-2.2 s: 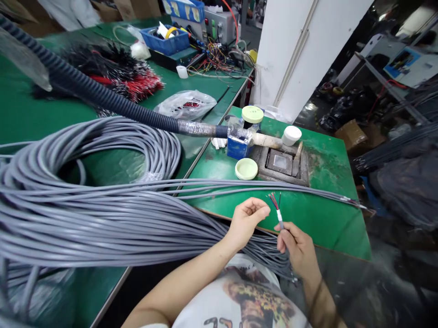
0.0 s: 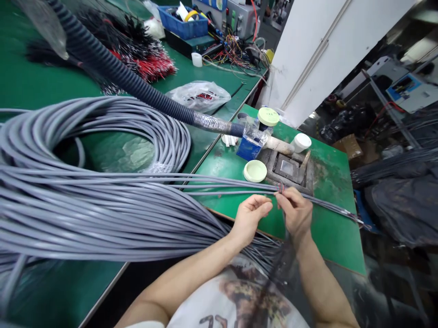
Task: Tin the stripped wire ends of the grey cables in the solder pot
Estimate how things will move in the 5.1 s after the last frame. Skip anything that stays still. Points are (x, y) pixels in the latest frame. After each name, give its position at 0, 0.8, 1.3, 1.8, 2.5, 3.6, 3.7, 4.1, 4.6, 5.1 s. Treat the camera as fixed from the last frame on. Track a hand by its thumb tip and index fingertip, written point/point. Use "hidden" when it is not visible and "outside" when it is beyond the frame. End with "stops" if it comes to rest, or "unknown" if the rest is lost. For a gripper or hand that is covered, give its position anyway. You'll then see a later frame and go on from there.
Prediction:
grey cable with stripped wire ends: (287, 232) (281, 224) (281, 230) (285, 214) (306, 210) (293, 215) (290, 214) (291, 214) (305, 212) (304, 211)
left hand: (273, 205)/(270, 204) (254, 190)/(256, 187) (263, 194)/(264, 195) (264, 214)/(266, 211) stops
right hand: (277, 195)/(277, 200) (261, 182)/(258, 183) (266, 187)/(264, 186) (258, 167)/(258, 171) (299, 165)/(299, 168) (265, 165)/(265, 170) (261, 166)/(261, 171) (264, 164)/(264, 170) (299, 167)/(298, 170) (297, 167)/(296, 171)

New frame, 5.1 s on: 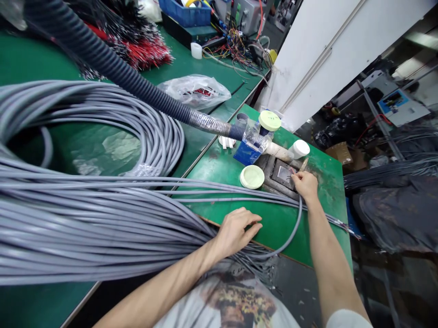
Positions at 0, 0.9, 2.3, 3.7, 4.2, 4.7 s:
grey cable with stripped wire ends: (298, 220) (272, 219) (266, 261) (266, 251) (266, 252) (261, 236)
left hand: (261, 226)/(262, 222) (268, 216)/(268, 214) (271, 245)/(270, 247) (264, 236)/(262, 232) (264, 239)/(263, 234) (253, 214)/(254, 213)
right hand: (294, 175)/(293, 178) (271, 219)/(265, 206) (268, 223)/(267, 224) (274, 219)/(273, 225) (266, 212)/(264, 217) (269, 230)/(261, 223)

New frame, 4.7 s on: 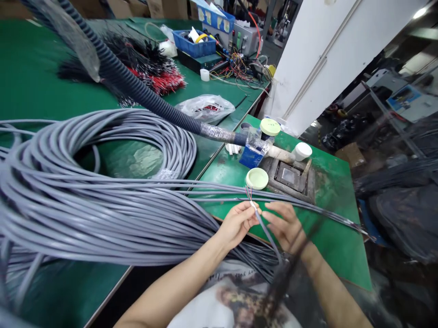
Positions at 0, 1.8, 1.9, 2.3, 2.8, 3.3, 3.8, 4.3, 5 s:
grey cable with stripped wire ends: (265, 229) hidden hidden (301, 207) (331, 233) (271, 236) (271, 240) (272, 243) (277, 243)
left hand: (256, 208)/(258, 208) (246, 212)/(249, 209) (246, 212)/(249, 210) (246, 212)/(249, 210) (251, 212)/(254, 210) (271, 225)/(274, 228) (272, 230)/(272, 237) (271, 231)/(273, 237) (277, 237)/(277, 236)

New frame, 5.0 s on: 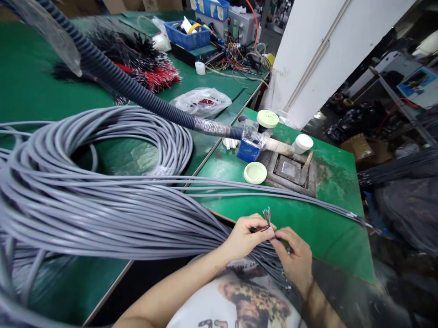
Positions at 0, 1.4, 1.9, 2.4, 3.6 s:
grey cable with stripped wire ends: (275, 237) (273, 235) (281, 234) (313, 217) hidden
left hand: (274, 232)/(275, 231) (264, 218)/(262, 220) (268, 213)/(265, 217) (264, 217)/(265, 219) (276, 205)/(278, 197)
right hand: (274, 242)/(273, 239) (272, 239)/(270, 232) (273, 215)/(270, 217) (298, 170)/(305, 177) (363, 285)/(361, 299)

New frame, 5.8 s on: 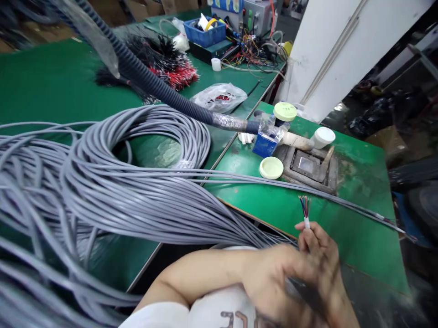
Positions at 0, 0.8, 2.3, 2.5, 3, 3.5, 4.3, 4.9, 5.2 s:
grey cable with stripped wire ends: (307, 228) (299, 225) (299, 226) (303, 234) (308, 242) (301, 224) (310, 218) (313, 216) (331, 217)
left hand: (324, 267)/(317, 263) (294, 212)/(293, 216) (292, 219)/(293, 219) (296, 226)/(298, 226) (300, 220)/(295, 220) (292, 209)/(288, 210) (280, 211)/(283, 209) stops
right hand: (304, 229)/(297, 231) (297, 227)/(289, 229) (296, 226)/(286, 222) (298, 224)/(289, 218) (303, 221)/(303, 223) (295, 206)/(294, 211) (275, 163)/(277, 168) (282, 162)/(285, 167) (318, 161)/(325, 170)

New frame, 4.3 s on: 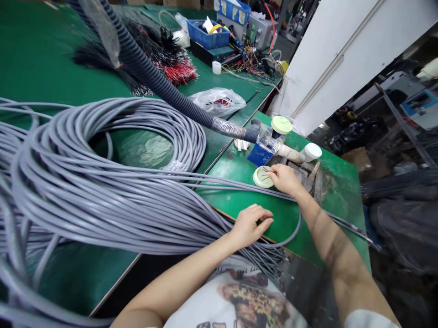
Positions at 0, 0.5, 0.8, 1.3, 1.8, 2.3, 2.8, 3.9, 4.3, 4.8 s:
grey cable with stripped wire ends: (298, 228) (301, 226) (315, 227) (309, 226) (305, 226) (299, 226) (298, 225) (300, 232) (301, 234) (289, 225)
left hand: (272, 220)/(274, 219) (271, 220)/(272, 220) (271, 220)/(272, 221) (271, 221)/(272, 222) (271, 220)/(272, 221) (271, 221)/(272, 222) (271, 221)/(272, 222) (272, 220)/(272, 221) (280, 213)/(278, 204) (282, 217)/(284, 215)
right hand: (269, 173)/(270, 177) (276, 172)/(278, 177) (307, 174)/(313, 183) (304, 177)/(308, 183) unknown

